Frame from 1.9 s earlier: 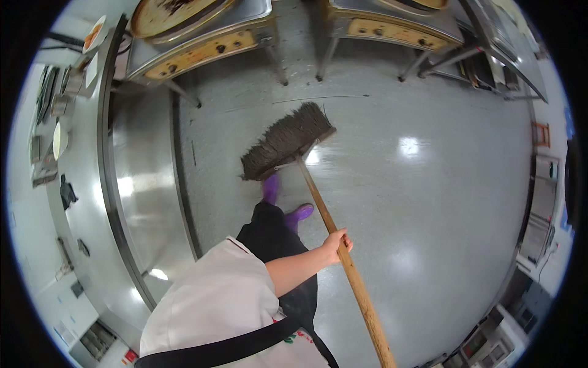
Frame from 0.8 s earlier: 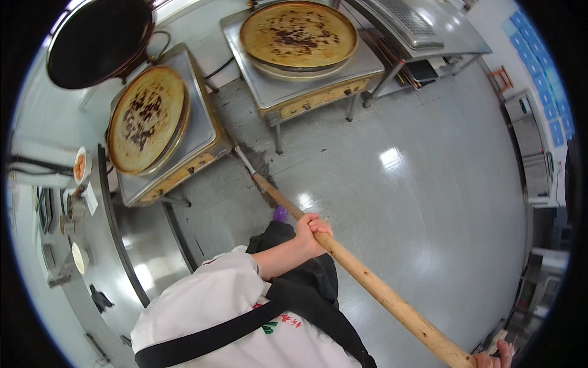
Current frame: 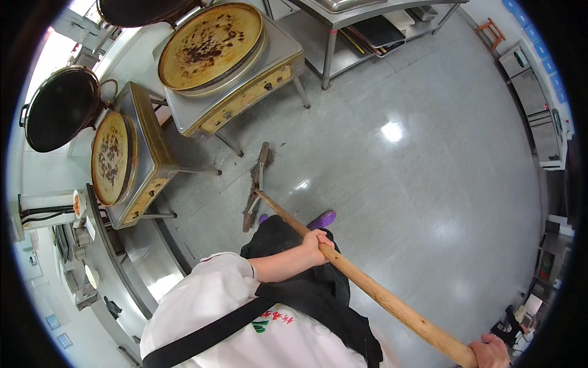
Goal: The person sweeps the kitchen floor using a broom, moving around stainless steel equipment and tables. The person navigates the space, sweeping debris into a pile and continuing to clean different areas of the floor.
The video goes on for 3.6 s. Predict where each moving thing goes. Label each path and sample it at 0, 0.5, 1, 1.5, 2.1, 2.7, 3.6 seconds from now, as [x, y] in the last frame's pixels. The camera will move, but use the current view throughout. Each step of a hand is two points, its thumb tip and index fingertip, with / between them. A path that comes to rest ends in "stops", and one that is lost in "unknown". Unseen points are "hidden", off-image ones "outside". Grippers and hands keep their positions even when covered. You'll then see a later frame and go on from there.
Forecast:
wide mop-style broom with wooden handle: [298, 226] [341, 159] [290, 146] [278, 136] [275, 146] [273, 140] [271, 123]
left hand: [327, 232]/[317, 239] [355, 179]/[348, 186] [308, 162]/[303, 164] [265, 119]/[262, 120] [280, 161]/[280, 166] [280, 150]/[275, 153] [265, 140]/[265, 141]
right hand: [481, 354]/[480, 342] [496, 304]/[492, 296] [373, 280]/[368, 276] [319, 210]/[318, 203] [330, 249]/[326, 245] [364, 252]/[363, 248] [348, 176]/[345, 172]

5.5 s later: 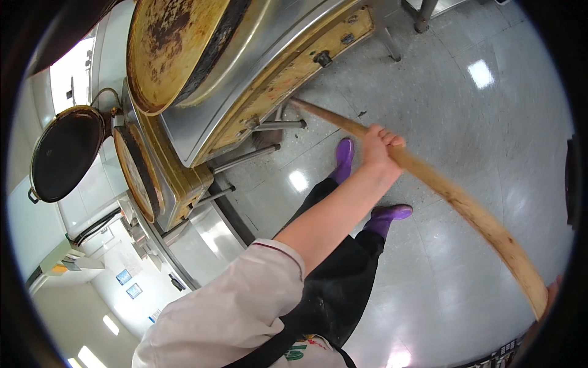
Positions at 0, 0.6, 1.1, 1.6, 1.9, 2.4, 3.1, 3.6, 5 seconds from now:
wide mop-style broom with wooden handle: [353, 128] [354, 125] [372, 153] [368, 167] [356, 168] [382, 179] [385, 193] [355, 179] [358, 316]
left hand: [384, 125]/[379, 137] [389, 119]/[382, 132] [409, 158]/[402, 169] [403, 189]/[393, 195] [373, 171]/[364, 179] [417, 210]/[408, 217] [411, 211]/[402, 217] [371, 194]/[361, 201] [393, 328]/[378, 333]

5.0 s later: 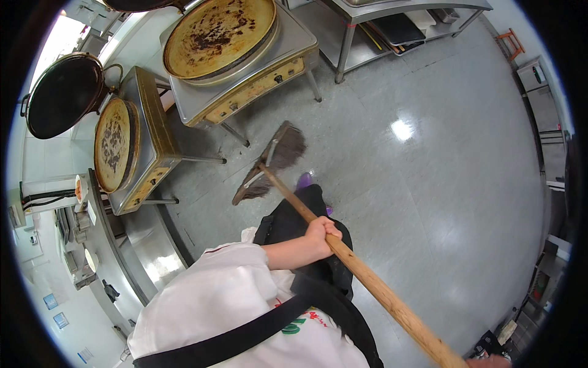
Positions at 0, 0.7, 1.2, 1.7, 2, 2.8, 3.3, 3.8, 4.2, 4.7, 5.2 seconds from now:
wide mop-style broom with wooden handle: [302, 209] [304, 179] [364, 212] [321, 250] [215, 221] [186, 161] [268, 172] [383, 163] [390, 162] [378, 125] [443, 88]
left hand: [332, 219]/[322, 225] [328, 185]/[327, 186] [380, 202]/[380, 206] [351, 209]/[348, 218] [279, 190]/[277, 199] [243, 150]/[241, 151] [306, 165]/[309, 165] [401, 165]/[399, 168] [387, 164]/[385, 170] [361, 150]/[364, 150] [435, 126]/[437, 128]

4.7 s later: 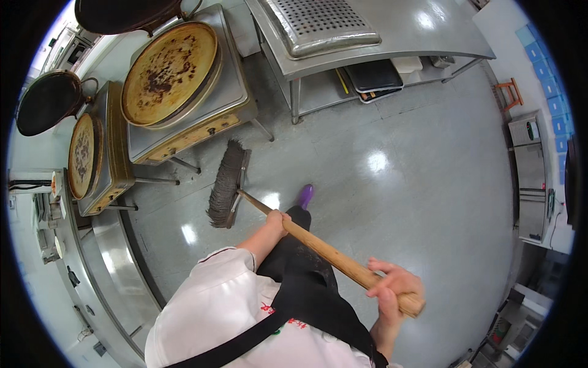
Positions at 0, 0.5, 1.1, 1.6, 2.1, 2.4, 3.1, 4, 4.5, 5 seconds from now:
wide mop-style broom with wooden handle: [265, 210] [362, 172] [339, 200] [276, 247] [379, 252] [411, 266] [314, 348] [318, 307] [241, 313] [303, 296]
left hand: [277, 209]/[280, 210] [365, 196]/[367, 198] [358, 192]/[357, 195] [287, 236]/[290, 237] [383, 225]/[384, 225] [414, 231]/[413, 236] [323, 304]/[325, 311] [345, 297]/[346, 302] [253, 302]/[258, 302] [320, 285]/[324, 287]
right hand: [382, 288]/[380, 294] [523, 261]/[515, 265] [540, 192]/[533, 193] [371, 249]/[375, 250] [513, 254]/[508, 255] [544, 284]/[541, 281] outside/[471, 365] [468, 297]/[468, 290] [336, 320]/[333, 315] [395, 301]/[389, 298]

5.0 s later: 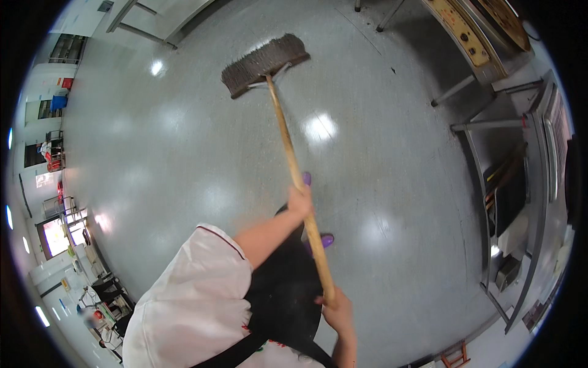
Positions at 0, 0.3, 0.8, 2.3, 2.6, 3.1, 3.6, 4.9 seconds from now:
wide mop-style broom with wooden handle: [292, 164] [334, 269] [315, 232] [303, 254] [297, 260] [176, 169] [133, 143] [164, 138]
left hand: [307, 186]/[302, 192] [351, 319]/[348, 321] [332, 293]/[328, 298] [329, 286]/[324, 285] [324, 320]/[321, 320] [204, 193]/[199, 199] [165, 144]/[166, 147] [186, 152]/[186, 158]
right hand: [326, 303]/[328, 292] outside outside outside outside [260, 335]/[258, 332] [145, 250]/[142, 226] [169, 262]/[170, 250]

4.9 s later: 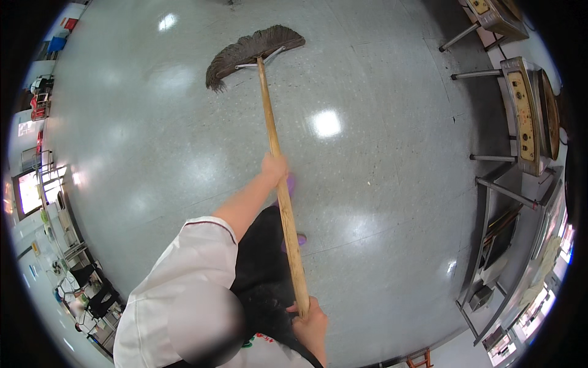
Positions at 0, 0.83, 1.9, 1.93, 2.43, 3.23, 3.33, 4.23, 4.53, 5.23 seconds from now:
wide mop-style broom with wooden handle: [273, 138] [289, 251] [237, 184] [239, 194] [273, 269] [189, 156] [209, 173] [347, 326] [324, 329] [251, 332]
left hand: [285, 160]/[284, 168] [296, 314]/[293, 315] [254, 201]/[251, 208] [259, 214]/[256, 221] [304, 322]/[302, 324] [211, 162]/[211, 165] [234, 177]/[235, 180] [363, 347]/[360, 347] [349, 337]/[344, 339] [246, 285]/[245, 290]
right hand: [307, 321]/[303, 306] outside [268, 327]/[270, 319] [279, 337]/[279, 329] outside [235, 265]/[233, 252] [273, 287]/[269, 274] outside outside outside

